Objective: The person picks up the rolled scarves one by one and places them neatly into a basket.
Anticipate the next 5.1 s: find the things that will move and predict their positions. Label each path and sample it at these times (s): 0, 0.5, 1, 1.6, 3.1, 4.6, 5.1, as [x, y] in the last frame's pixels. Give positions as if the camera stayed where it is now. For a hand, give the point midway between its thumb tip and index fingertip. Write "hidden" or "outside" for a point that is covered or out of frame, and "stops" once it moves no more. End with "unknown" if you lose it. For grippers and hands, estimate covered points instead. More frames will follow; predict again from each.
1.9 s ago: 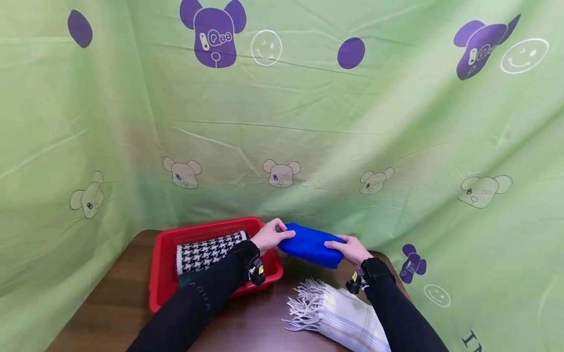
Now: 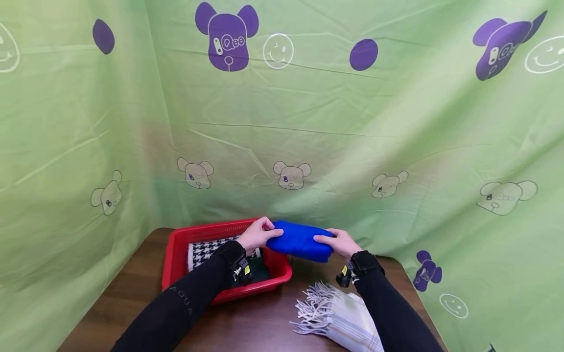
rolled blue scarf: [300, 241] [292, 241] [284, 242] [276, 243] [252, 243] [233, 248] [228, 242]
left hand: [282, 233] [274, 235] [266, 236] [258, 238] [234, 240] [214, 245] [210, 239]
right hand: [323, 238] [315, 238] [307, 238] [299, 238] [277, 237] [257, 238] [252, 234]

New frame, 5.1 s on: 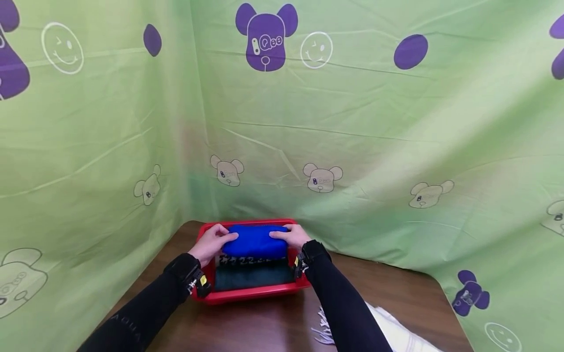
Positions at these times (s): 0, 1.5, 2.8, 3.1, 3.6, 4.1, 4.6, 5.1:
right hand: [278, 235] [274, 234] [277, 226] [277, 222] [280, 232] stops

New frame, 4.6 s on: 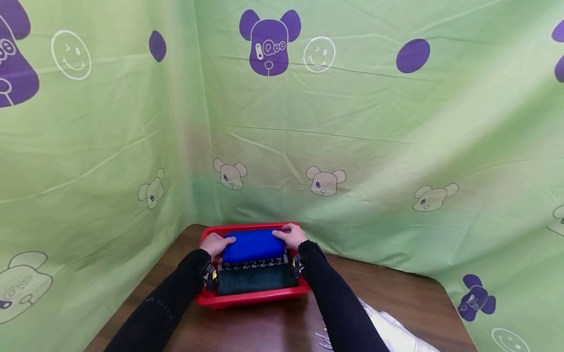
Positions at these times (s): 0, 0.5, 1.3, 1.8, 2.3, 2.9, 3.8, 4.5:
rolled blue scarf: [254, 245] [254, 245] [252, 239] [251, 239] [253, 236] [250, 235] [249, 238] [253, 244]
left hand: [236, 246] [236, 245] [235, 239] [232, 240] [236, 235] [234, 233] [230, 236] [238, 219]
right hand: [283, 233] [283, 234] [281, 231] [279, 235] [280, 235] [279, 229] [283, 231] [295, 222]

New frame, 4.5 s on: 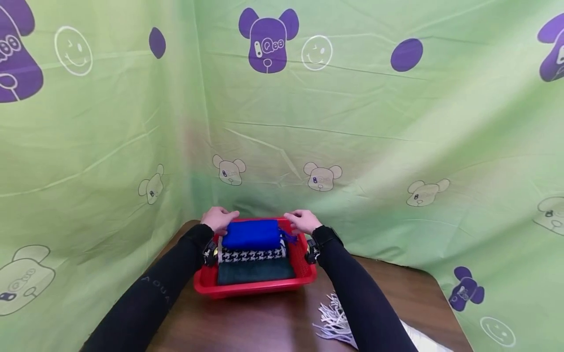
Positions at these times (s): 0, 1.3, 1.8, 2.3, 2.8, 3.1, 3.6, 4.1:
left hand: [237, 214] [279, 217] [295, 224] [310, 229] [322, 235] [329, 239] [339, 247] [348, 256]
right hand: [293, 217] [325, 218] [341, 226] [359, 238] [377, 249] [389, 259] [412, 274] [432, 291]

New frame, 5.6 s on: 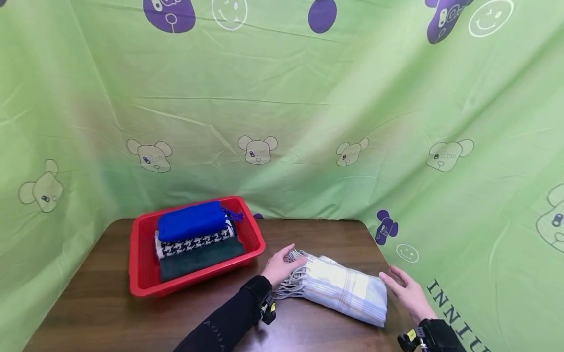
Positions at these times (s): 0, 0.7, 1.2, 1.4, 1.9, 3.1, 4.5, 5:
white plaid fringed scarf: [338, 288] [338, 288] [337, 287] [338, 287] [338, 288] [335, 290] [319, 270] [312, 262]
left hand: [306, 253] [308, 262] [309, 264] [311, 265] [314, 268] [317, 273] [298, 250] [289, 242]
right hand: [395, 272] [390, 287] [384, 289] [383, 288] [382, 288] [377, 290] [365, 265] [357, 252]

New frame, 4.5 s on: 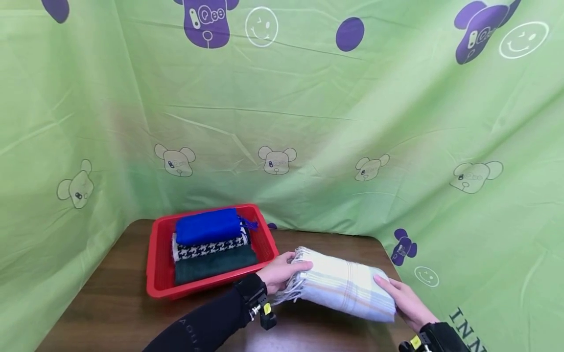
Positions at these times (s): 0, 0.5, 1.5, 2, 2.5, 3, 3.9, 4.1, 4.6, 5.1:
white plaid fringed scarf: [344, 285] [337, 274] [312, 258] [299, 248] [286, 242] [275, 237] [258, 235] [252, 233] [238, 235] [226, 236]
left hand: [313, 263] [305, 253] [282, 240] [268, 234] [253, 227] [241, 224] [223, 222] [216, 221] [203, 224] [192, 228]
right hand: [382, 283] [374, 270] [349, 250] [336, 240] [322, 231] [311, 226] [295, 221] [289, 221] [275, 220] [263, 220]

